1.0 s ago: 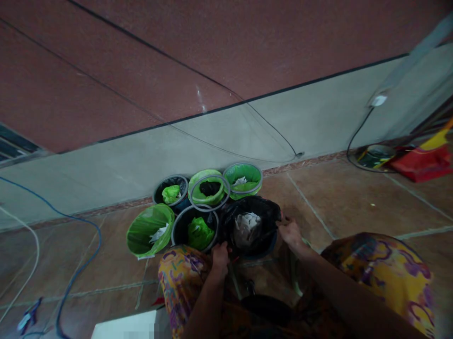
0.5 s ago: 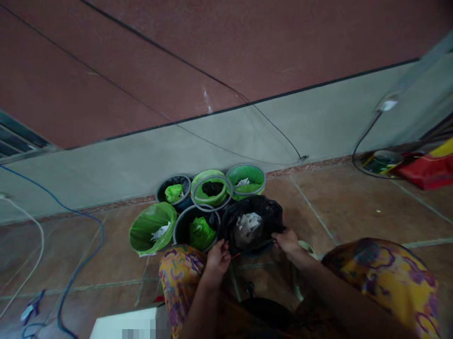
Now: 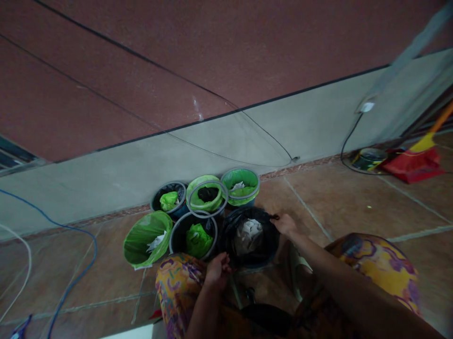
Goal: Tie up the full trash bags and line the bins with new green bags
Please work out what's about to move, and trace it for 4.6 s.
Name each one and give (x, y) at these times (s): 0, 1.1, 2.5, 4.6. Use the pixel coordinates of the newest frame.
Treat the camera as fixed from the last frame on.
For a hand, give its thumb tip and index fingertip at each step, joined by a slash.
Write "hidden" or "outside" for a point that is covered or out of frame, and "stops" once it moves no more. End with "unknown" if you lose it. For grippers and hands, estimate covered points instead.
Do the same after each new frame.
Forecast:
left hand: (227, 254)/(226, 258) (242, 212)/(240, 209) (243, 218)/(245, 222) (246, 226)/(250, 221)

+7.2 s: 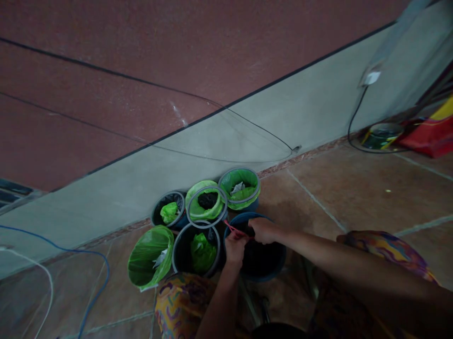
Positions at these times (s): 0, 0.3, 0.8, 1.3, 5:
black trash bag with red drawstring: (257, 251) (258, 253) (259, 253) (258, 253) (265, 194)
left hand: (247, 237)/(246, 237) (246, 237)/(248, 236) (248, 237)/(249, 240) (248, 240)/(249, 244) (214, 265)/(214, 256)
right hand: (257, 238)/(250, 230) (252, 233)/(248, 236) (253, 237)/(250, 242) (255, 228)/(253, 228) (202, 243)/(202, 245)

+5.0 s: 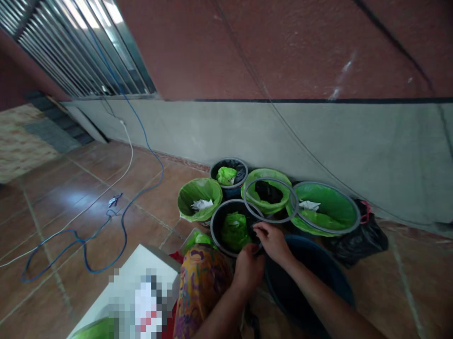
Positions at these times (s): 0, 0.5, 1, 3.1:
green plastic bin liner: (198, 241) (195, 245) (200, 250) (400, 286)
left hand: (262, 258)/(263, 249) (197, 253)/(194, 247) (196, 238)/(198, 238) (292, 218)/(294, 203)
right hand: (259, 229)/(255, 229) (241, 249)/(240, 251) (227, 236)/(225, 236) outside

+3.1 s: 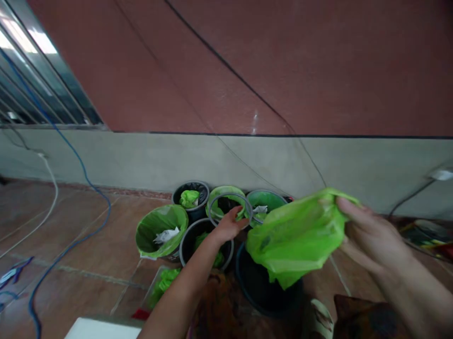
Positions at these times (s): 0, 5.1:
green plastic bin liner: (297, 237) (274, 285)
left hand: (247, 221)/(246, 208) (241, 254)/(242, 255)
right hand: (332, 201)/(316, 207) (266, 248)/(263, 250)

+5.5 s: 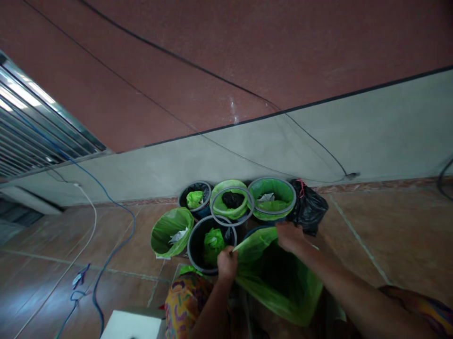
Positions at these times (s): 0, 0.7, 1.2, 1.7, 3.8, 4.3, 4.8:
green plastic bin liner: (277, 273) (277, 270) (278, 270) (279, 270) (269, 263) (277, 268) (280, 270)
left hand: (235, 251)/(239, 254) (229, 259)/(231, 256) (237, 253)/(235, 244) (244, 259)/(242, 259) (244, 235)/(245, 231) (246, 234)/(247, 236) (255, 234)/(252, 224)
right hand: (277, 237)/(270, 229) (276, 228)/(274, 233) (271, 240)/(261, 230) (269, 226)/(267, 230) (263, 252)/(267, 252) (283, 235)/(284, 239) (286, 232)/(287, 235)

